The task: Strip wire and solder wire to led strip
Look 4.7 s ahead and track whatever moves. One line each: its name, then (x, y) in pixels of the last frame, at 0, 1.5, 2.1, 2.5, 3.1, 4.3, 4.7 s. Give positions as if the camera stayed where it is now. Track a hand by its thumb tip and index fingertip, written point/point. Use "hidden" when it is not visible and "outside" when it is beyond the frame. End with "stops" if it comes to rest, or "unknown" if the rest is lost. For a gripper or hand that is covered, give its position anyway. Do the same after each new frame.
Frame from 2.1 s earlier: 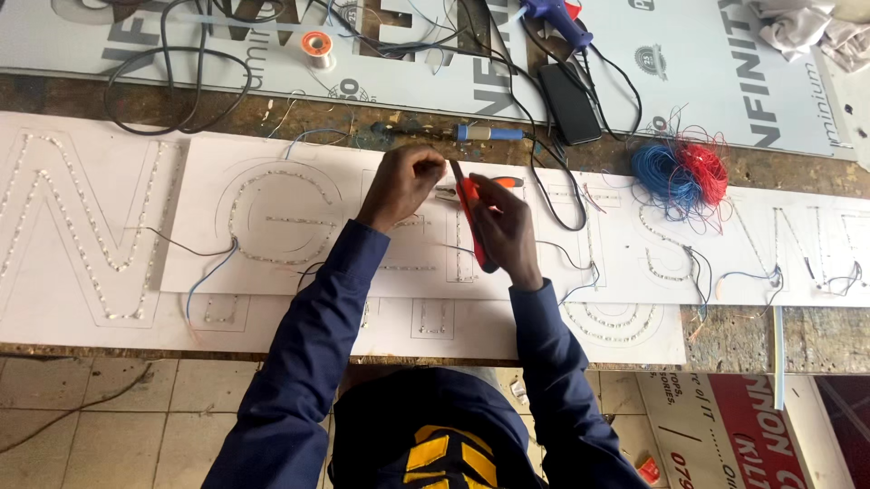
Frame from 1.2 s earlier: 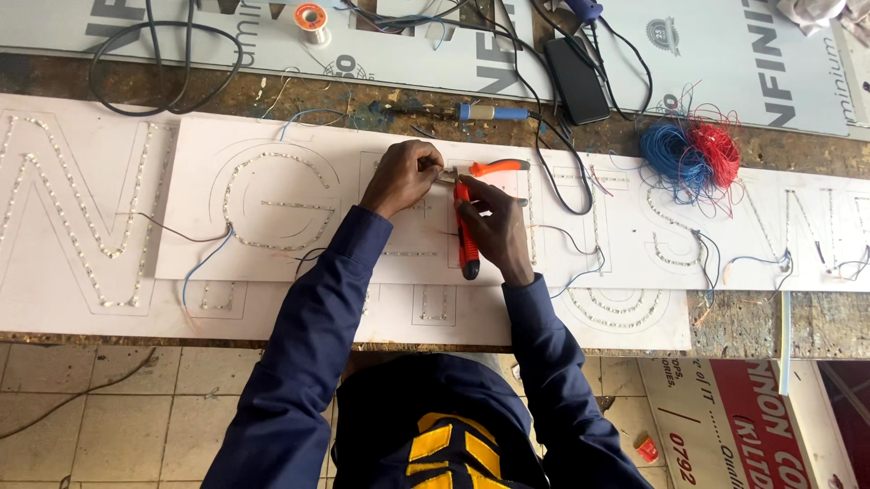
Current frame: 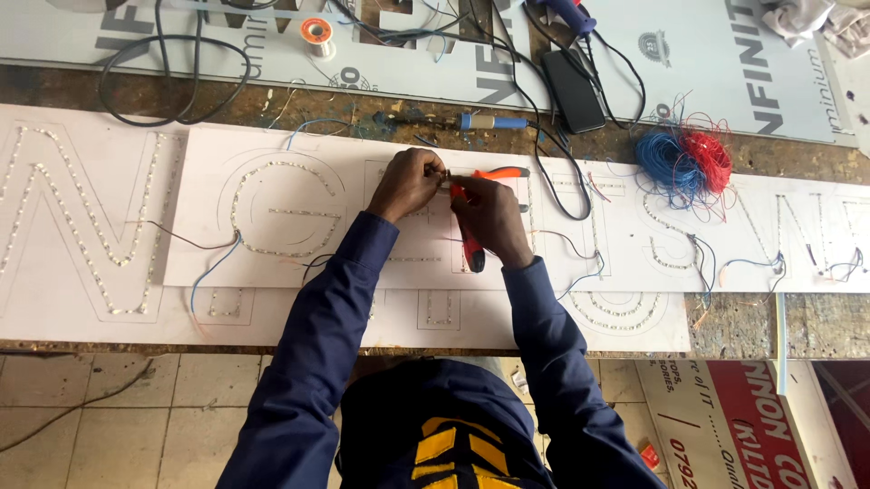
red utility knife: (466, 227) (489, 169) (462, 174) (465, 171) (487, 176) (570, 186) (574, 186)
short thin wire piece: (444, 175) (431, 144) (438, 156) (439, 156) (468, 152) (443, 151) (443, 145)
left hand: (437, 176)/(446, 179) (430, 127)/(432, 124) (442, 134)/(444, 131) (442, 132)/(443, 129) (465, 159)/(480, 146) (439, 151)/(446, 151) (438, 141)/(443, 139)
right hand: (455, 199)/(451, 178) (469, 148)/(474, 138) (442, 178)/(445, 170) (439, 175)/(442, 167) (465, 149)/(471, 149) (522, 170)/(542, 131) (473, 180)/(469, 166)

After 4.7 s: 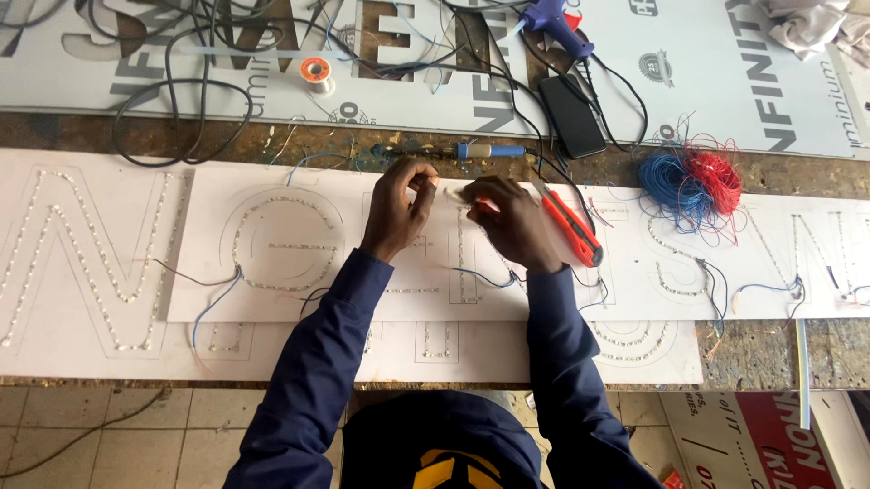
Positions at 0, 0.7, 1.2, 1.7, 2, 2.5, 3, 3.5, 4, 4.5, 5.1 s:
orange-handled pliers: (481, 201) (505, 187) (478, 195) (477, 197) (478, 199) (475, 203) (469, 204) (468, 206) (468, 208) (500, 188) (483, 200)
short thin wire piece: (436, 182) (453, 193) (462, 202) (460, 202) (460, 204) (454, 209) (451, 210) (450, 211) (454, 213) (431, 189) (467, 207)
left hand: (432, 179)/(436, 177) (455, 188)/(456, 190) (465, 198)/(468, 198) (468, 203)/(467, 204) (466, 204)/(467, 205) (461, 207)/(463, 208) (462, 211)/(461, 212) (456, 211)/(460, 211) (458, 213)/(460, 214) (432, 185)/(437, 186) (466, 206)/(471, 208)
right hand: (469, 214)/(464, 200) (470, 191)/(478, 181) (478, 185)/(480, 164) (471, 184)/(477, 170) (475, 185)/(476, 179) (486, 200)/(476, 194) (457, 199)/(466, 197) (446, 201)/(466, 197) (454, 203)/(466, 197) (475, 184)/(489, 167) (472, 186)/(481, 179)

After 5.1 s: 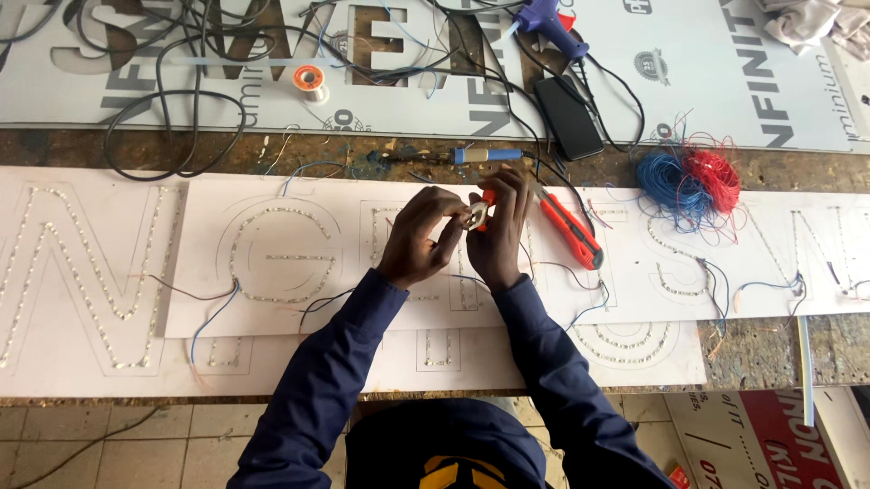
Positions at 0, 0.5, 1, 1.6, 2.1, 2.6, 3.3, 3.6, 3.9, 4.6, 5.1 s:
orange-handled pliers: (481, 211) (485, 211) (482, 213) (474, 217) (473, 216) (530, 191) (499, 208) (544, 198) (480, 209) (474, 227) (471, 229)
short thin wire piece: (465, 215) (469, 215) (468, 216) (458, 223) (455, 224) (442, 200) (426, 181) (424, 181) (425, 184) (440, 236) (449, 233)
left hand: (464, 214)/(469, 216) (469, 214)/(473, 218) (472, 215)/(473, 220) (462, 222)/(462, 226) (458, 224)/(462, 226) (445, 196)/(448, 197) (416, 179)/(421, 175) (409, 180)/(415, 176) (411, 182)/(415, 177) (442, 229)/(447, 227) (448, 229)/(452, 229)
right hand: (470, 192)/(478, 186) (477, 189)/(484, 194) (471, 192)/(477, 201) (461, 197)/(471, 206) (465, 196)/(474, 204) (491, 181)/(502, 175) (471, 216)/(476, 188) (521, 180)/(519, 171) (454, 202)/(465, 183) (436, 223)/(462, 209) (444, 239)/(461, 214)

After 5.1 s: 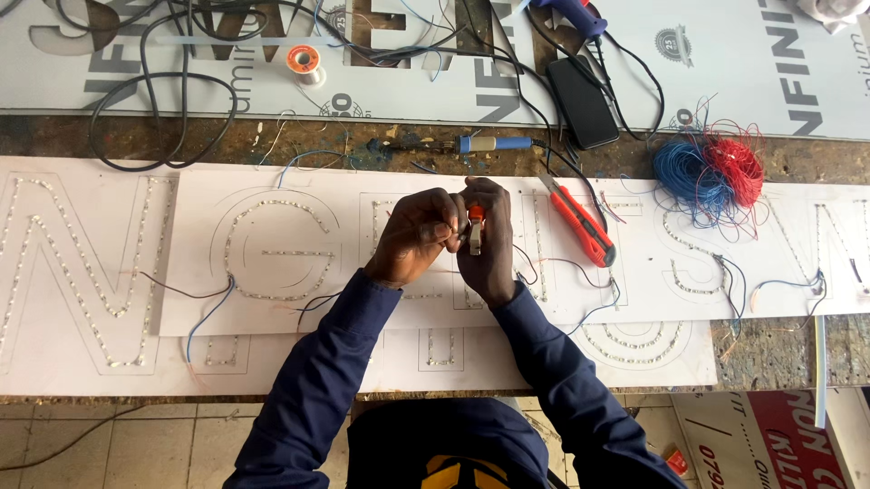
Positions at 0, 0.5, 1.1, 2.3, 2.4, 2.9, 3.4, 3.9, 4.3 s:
orange-handled pliers: (476, 227) (476, 227) (474, 230) (493, 209) (492, 208) (496, 208) (491, 209) (489, 209) (484, 212)
short thin wire piece: (451, 232) (451, 234) (462, 229) (461, 202) (459, 200) (466, 192) (463, 197) (475, 207) (476, 207)
left hand: (451, 229)/(455, 229) (451, 229)/(456, 227) (463, 220)/(468, 219) (477, 218)/(471, 179) (481, 221)/(470, 172) (455, 194)/(457, 165) (448, 189)/(451, 182) (477, 218)/(481, 207) (474, 216)/(481, 210)
right hand: (447, 238)/(465, 210) (444, 233)/(466, 211) (451, 214)/(466, 217) (465, 205)/(473, 199) (462, 209)/(469, 200) (462, 198)/(475, 198) (456, 203)/(470, 200) (467, 204)/(472, 197) (468, 208)/(473, 192)

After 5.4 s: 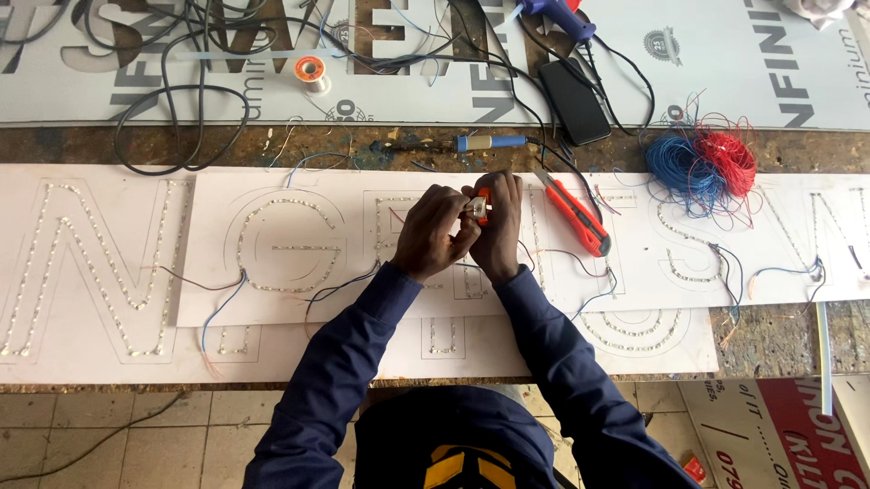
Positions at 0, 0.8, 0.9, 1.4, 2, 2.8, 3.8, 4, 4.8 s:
orange-handled pliers: (480, 206) (487, 196) (488, 193) (498, 192) (494, 199) (492, 201) (490, 201) (490, 201) (499, 202)
left hand: (467, 214)/(472, 210) (477, 208)/(475, 205) (479, 206)/(476, 206) (458, 195)/(463, 194) (477, 210)/(485, 209) (475, 208)/(481, 211) (474, 207)/(481, 208) (475, 208)/(483, 207) (468, 208)/(469, 207)
right hand: (462, 191)/(476, 197) (474, 195)/(480, 187) (479, 183)/(486, 190) (477, 173)/(486, 170) (479, 177)/(491, 184) (483, 174)/(492, 188) (478, 177)/(486, 183) (476, 177)/(487, 185) (484, 175)/(492, 189)

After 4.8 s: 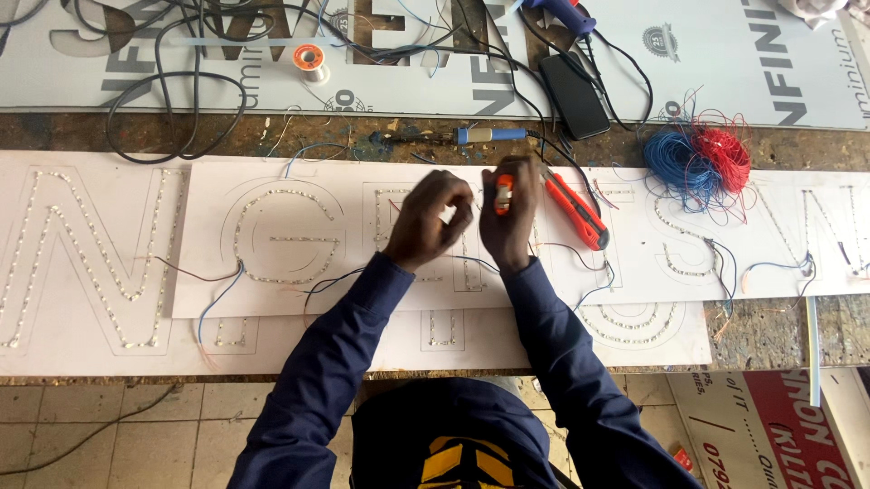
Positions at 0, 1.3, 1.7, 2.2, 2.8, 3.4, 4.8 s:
orange-handled pliers: (503, 194) (492, 193) (492, 195) (489, 197) (524, 180) (514, 179) (532, 205)
short thin wire piece: (468, 200) (476, 203) (474, 204) (471, 208) (455, 181) (452, 175) (446, 186)
left hand: (472, 200)/(474, 199) (478, 200)/(484, 202) (479, 202)/(485, 201) (476, 209)/(476, 209) (455, 179)/(460, 175) (446, 170)/(454, 172) (430, 157)/(437, 156)
right hand: (488, 167)/(496, 182) (479, 169)/(491, 177) (484, 170)/(494, 181) (481, 173)/(489, 187) (505, 161)/(516, 161) (497, 161)/(505, 160) (446, 194)/(451, 190)

